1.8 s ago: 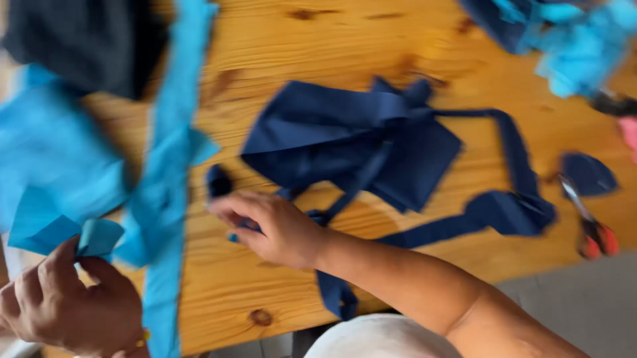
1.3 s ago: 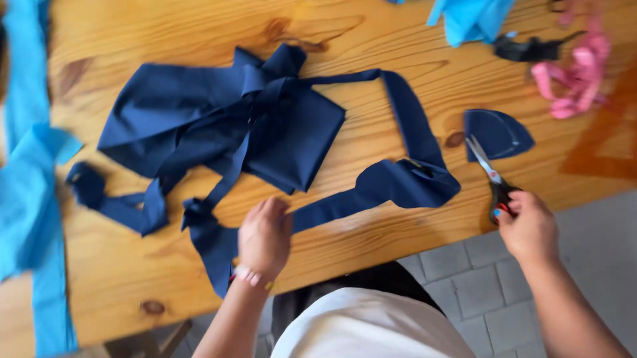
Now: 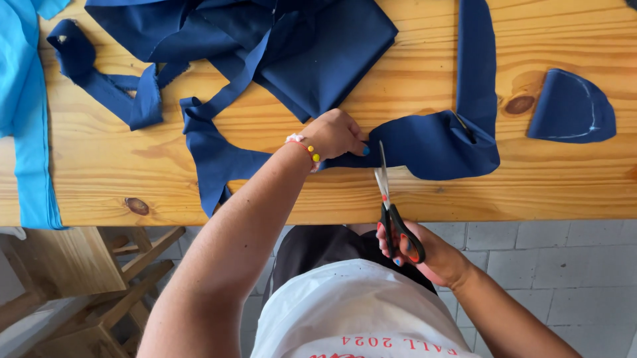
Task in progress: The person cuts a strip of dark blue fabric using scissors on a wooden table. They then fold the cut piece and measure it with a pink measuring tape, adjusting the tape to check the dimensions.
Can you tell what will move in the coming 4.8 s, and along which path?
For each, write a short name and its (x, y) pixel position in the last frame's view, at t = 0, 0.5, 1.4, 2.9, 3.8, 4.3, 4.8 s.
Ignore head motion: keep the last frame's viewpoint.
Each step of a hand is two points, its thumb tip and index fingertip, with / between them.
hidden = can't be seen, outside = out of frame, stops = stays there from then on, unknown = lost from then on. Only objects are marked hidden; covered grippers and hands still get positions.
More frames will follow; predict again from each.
scissors with black and red handles: (387, 206) (370, 195) (375, 187) (409, 184) (95, 242) (43, 211) (68, 198)
long irregular dark blue fabric band: (430, 145) (431, 143) (432, 141) (411, 143) (362, 141) (385, 139) (407, 140)
left hand: (366, 152)/(362, 142) (369, 150)/(364, 142) (368, 151)/(361, 142) (382, 182)/(374, 121) (204, 162)/(185, 167) (222, 167)/(189, 164) (228, 172)/(226, 161)
right hand: (400, 242)/(379, 237) (385, 224)/(373, 221) (383, 225)/(372, 223) (424, 218)/(407, 216) (218, 270)/(227, 271) (194, 255)/(207, 251) (203, 237)/(210, 241)

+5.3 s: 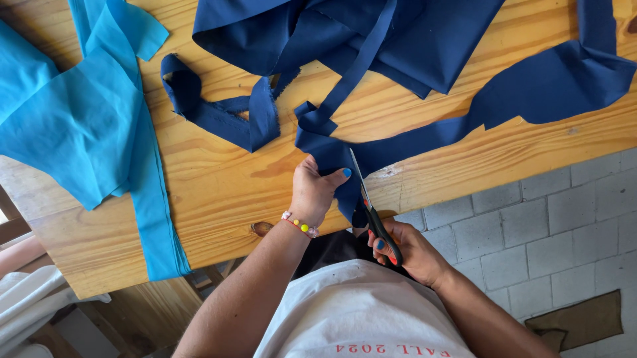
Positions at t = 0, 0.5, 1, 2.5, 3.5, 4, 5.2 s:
scissors with black and red handles: (369, 209) (368, 204) (368, 201) outside outside stops
short rectangular dark blue fabric strip: hidden hidden hidden (431, 140) (438, 177) (438, 168) (436, 167)
left hand: (352, 173)/(343, 161) (351, 174)/(343, 159) (352, 175)/(343, 161) (393, 159)/(399, 124) (388, 204)/(390, 201) (382, 188)/(376, 188) (381, 178)/(367, 182)
right hand: (371, 240)/(370, 243) (369, 234)/(368, 240) (367, 232)/(371, 238) outside (514, 167)/(506, 167) (499, 153)/(509, 151) (497, 151)/(511, 152)

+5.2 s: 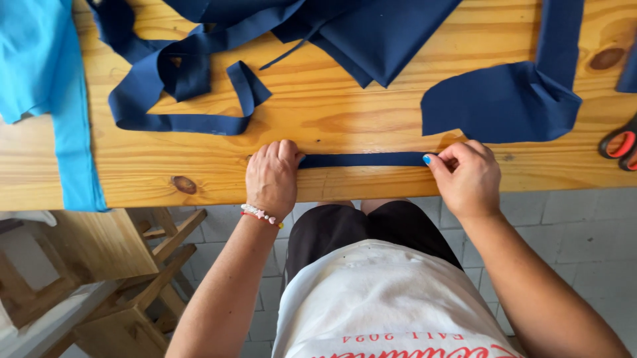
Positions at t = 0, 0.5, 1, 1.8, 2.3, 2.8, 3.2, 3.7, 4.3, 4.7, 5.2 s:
short rectangular dark blue fabric strip: (363, 159) (361, 160) (352, 160) (358, 158) (361, 166) (370, 167) (365, 168) (366, 166) (340, 155) (332, 148) (326, 136)
left hand: (305, 157)/(289, 158) (300, 156)/(286, 153) (273, 160)/(267, 145) (365, 170)/(376, 158) (347, 188)/(349, 179) (300, 170)/(306, 156) (308, 175)/(305, 152) (298, 180)/(291, 176) (280, 155)/(286, 121) (355, 212)/(350, 173) (348, 185)/(328, 166)
right hand: (430, 159)/(442, 162) (431, 159)/(443, 162) (432, 157)/(449, 156) (429, 160)/(449, 153) (424, 186)/(434, 161) (448, 165)/(452, 147) (434, 166)/(442, 160) (438, 174)/(423, 159) (392, 227)/(379, 219) (366, 181)/(356, 176) (319, 107)/(310, 90)

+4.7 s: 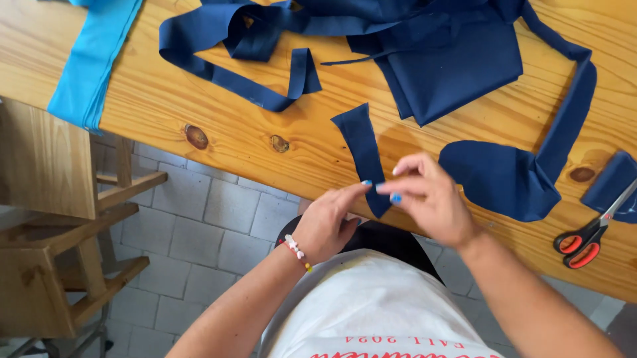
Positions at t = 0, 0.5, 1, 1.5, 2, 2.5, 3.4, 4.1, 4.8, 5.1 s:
short rectangular dark blue fabric strip: (364, 157) (358, 145) (358, 144) (359, 146) (368, 148) (392, 154) (375, 164) (374, 171) (371, 166) (369, 162)
left hand: (358, 223)/(370, 185) (360, 196)/(348, 172) (362, 204)/(364, 184) (355, 197)/(350, 190) (353, 124)/(346, 102) (371, 145)/(370, 138) (339, 149)/(335, 145) (343, 144)/(343, 149) (372, 131)/(371, 127) (376, 107)/(357, 123)
right hand: (388, 196)/(380, 189) (361, 117)/(361, 100) (362, 113)/(363, 97) (367, 118)/(374, 94) (384, 180)/(398, 177) (376, 174)/(382, 127) (412, 169)/(420, 163) (408, 186)/(412, 186) (376, 205)/(377, 206) (375, 202)/(376, 204)

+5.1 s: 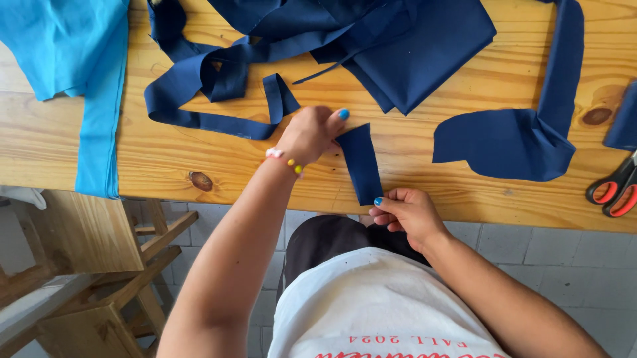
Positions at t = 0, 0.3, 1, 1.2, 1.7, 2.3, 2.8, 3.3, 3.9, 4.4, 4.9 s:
short rectangular dark blue fabric strip: (361, 164) (360, 164) (366, 163) (372, 161) (381, 152) (382, 156) (367, 156) (365, 163) (372, 173) (368, 169) (373, 174)
left hand: (348, 114)/(337, 132) (356, 182)/(355, 191) (360, 146)/(352, 146) (358, 138)/(353, 157) (366, 127)/(365, 146) (370, 132)/(371, 151) (348, 133)/(355, 154) (349, 134)/(345, 124) (340, 170)/(335, 148) (373, 242)/(387, 175) (350, 229)/(355, 161)
right hand: (376, 201)/(378, 202) (371, 201)/(374, 203) (378, 202)/(379, 202) (382, 203)/(384, 207) (390, 194)/(393, 193) (392, 199)/(385, 190) (384, 192)/(387, 191) (379, 195)/(382, 194) (407, 187)/(422, 174) (381, 239)/(394, 187) (383, 241)/(391, 189)

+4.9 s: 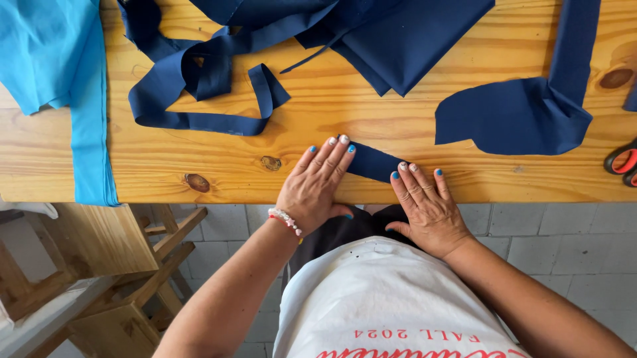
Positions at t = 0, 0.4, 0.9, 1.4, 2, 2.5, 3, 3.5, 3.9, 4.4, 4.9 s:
scissors with black and red handles: (623, 161) (623, 161) (623, 161) outside outside stops
pink measuring tape: outside outside outside outside outside outside outside outside outside (593, 74) (581, 79)
left hand: (353, 222)/(352, 150) (345, 221)/(347, 149) (343, 223)/(348, 152) (427, 237)/(447, 175) (428, 232)/(447, 171) (416, 206)/(406, 147) (420, 211)/(428, 154) (427, 208)/(425, 152) (432, 235)/(387, 208) (448, 220)/(408, 194) (443, 218)/(402, 193)
right hand: (388, 231)/(393, 177) (396, 233)/(399, 181) (399, 226)/(404, 183) outside outside outside outside outside (495, 139)/(487, 144) (405, 170)/(397, 166) (404, 173)/(393, 167)

